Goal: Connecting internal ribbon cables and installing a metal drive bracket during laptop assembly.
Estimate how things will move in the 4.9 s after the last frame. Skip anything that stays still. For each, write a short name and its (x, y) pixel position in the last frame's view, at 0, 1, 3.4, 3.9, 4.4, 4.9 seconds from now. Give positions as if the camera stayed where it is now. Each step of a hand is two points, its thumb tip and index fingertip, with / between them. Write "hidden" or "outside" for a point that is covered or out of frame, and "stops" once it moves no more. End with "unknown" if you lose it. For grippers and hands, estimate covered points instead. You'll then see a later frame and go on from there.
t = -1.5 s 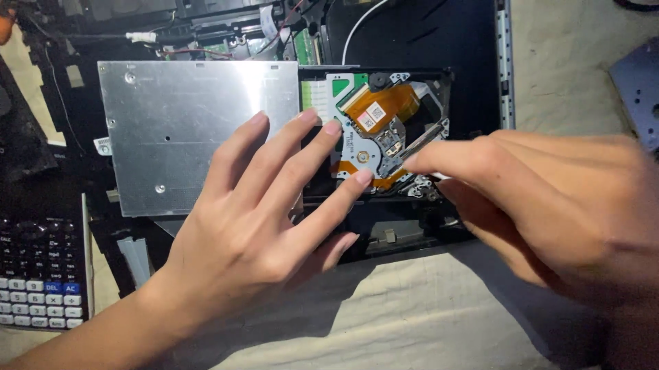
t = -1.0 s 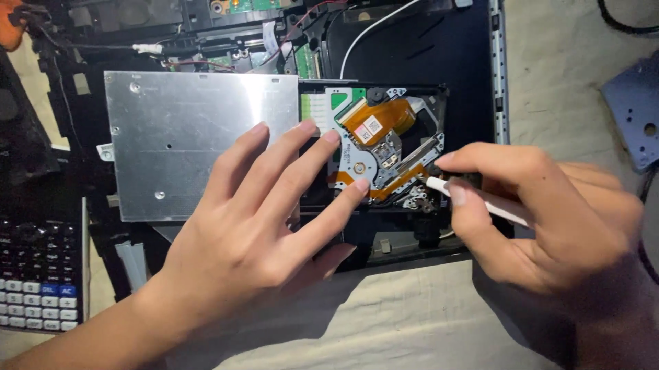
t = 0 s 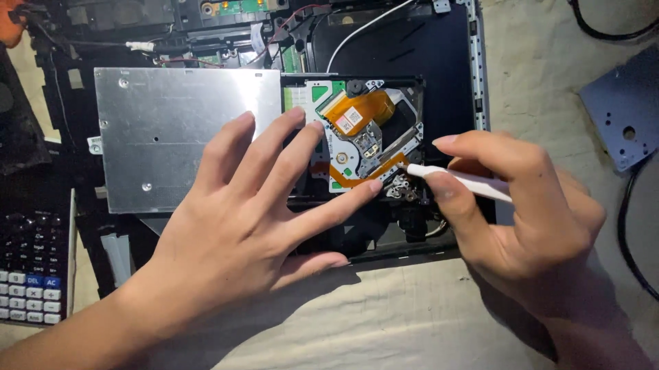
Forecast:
white precision screwdriver: (468, 182) (485, 170) hidden (488, 144) (484, 149) (477, 149)
left hand: (356, 258)/(378, 179) (355, 252)/(382, 177) (345, 237)/(371, 168) stops
right hand: (438, 172)/(454, 146) (467, 153)/(463, 135) unknown

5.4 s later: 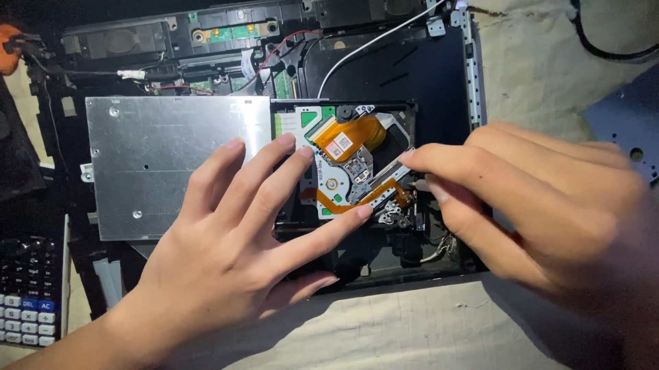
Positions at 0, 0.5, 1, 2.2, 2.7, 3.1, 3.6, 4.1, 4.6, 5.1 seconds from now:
white precision screwdriver: (470, 194) (466, 197) (452, 190) (476, 195) (486, 214) (460, 232) (458, 241) (456, 236) (449, 237) (442, 241)
right hand: (436, 172)/(412, 155) (427, 183)/(412, 160) (429, 177)/(410, 158) (435, 177)/(413, 157) (453, 196)/(421, 171) (423, 207)/(398, 203) (425, 213)/(400, 201) (420, 216)/(392, 189) (421, 222)/(385, 191) (422, 229)/(380, 205)

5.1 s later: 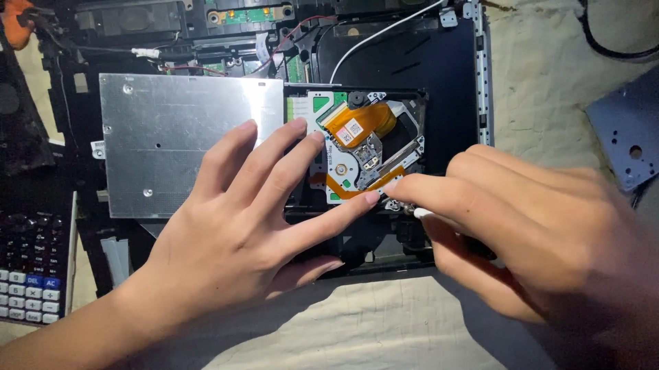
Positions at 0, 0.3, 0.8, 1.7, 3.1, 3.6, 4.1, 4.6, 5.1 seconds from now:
white precision screwdriver: (453, 224) (451, 226) (447, 230) (459, 237) (422, 164) (417, 162) hidden hidden hidden
right hand: (433, 213)/(393, 188) (428, 229)/(392, 203) (413, 228)/(415, 204) (439, 225)/(408, 215) (426, 186)/(404, 158) (417, 176)/(424, 168) (406, 200)/(405, 181) (403, 197)/(401, 187) (407, 191)/(413, 187)

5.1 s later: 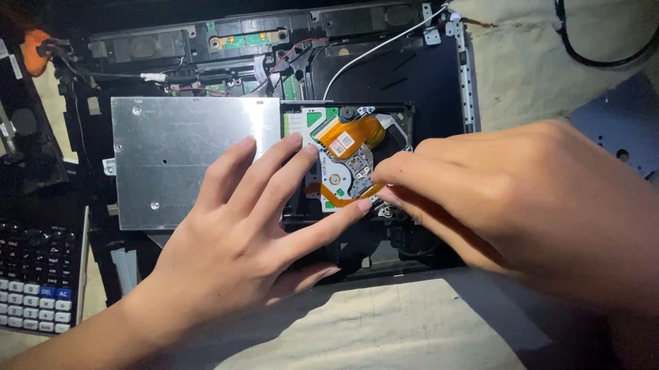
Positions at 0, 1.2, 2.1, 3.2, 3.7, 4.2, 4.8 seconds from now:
white precision screwdriver: hidden hidden (405, 191) hidden hidden (513, 169) (377, 180)
left hand: (342, 260)/(364, 202) (338, 262)/(363, 204) (337, 263)/(361, 205) (327, 276)/(348, 217) (326, 282)/(349, 221) (332, 272)/(357, 213) (336, 269)/(358, 208)
right hand: (395, 199)/(401, 195) (405, 212)/(402, 196) (406, 212)/(389, 177) unknown

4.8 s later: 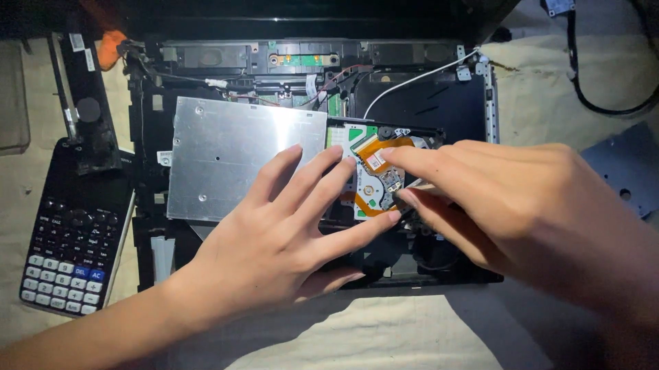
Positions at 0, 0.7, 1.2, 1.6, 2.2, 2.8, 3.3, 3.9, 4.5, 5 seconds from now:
white precision screwdriver: (420, 185) (422, 186) (420, 189) (413, 184) (417, 194) (407, 196) (409, 204) (408, 200) hidden hidden
left hand: (364, 269)/(395, 211) (365, 267)/(386, 200) (360, 266)/(392, 205) (359, 265)/(376, 203) (357, 256)/(380, 213) (356, 259)/(384, 209) stops
right hand: (411, 197)/(388, 160) (422, 192)/(385, 145) (410, 203)/(385, 162) (413, 202)/(388, 164) (425, 198)/(384, 171) (404, 212)/(382, 173) (408, 206)/(381, 184) (413, 204)/(380, 176) (409, 206)/(380, 182) (409, 195)/(386, 171)

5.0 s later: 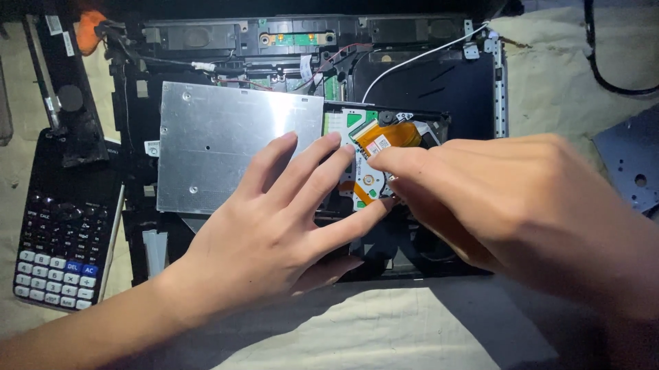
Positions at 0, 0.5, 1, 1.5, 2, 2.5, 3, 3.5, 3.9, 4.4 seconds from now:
white precision screwdriver: hidden hidden (421, 166) (422, 165) (423, 164) (424, 163) (423, 160) (428, 166) (439, 162) (429, 163)
right hand: (410, 188)/(385, 163) (403, 198)/(387, 168) (426, 173)/(389, 148) (426, 173)/(390, 145) (400, 206)/(370, 181) (424, 177)/(400, 153) (404, 170)/(391, 148) (420, 176)/(389, 142) (422, 172)/(395, 134) (428, 164)/(399, 132)

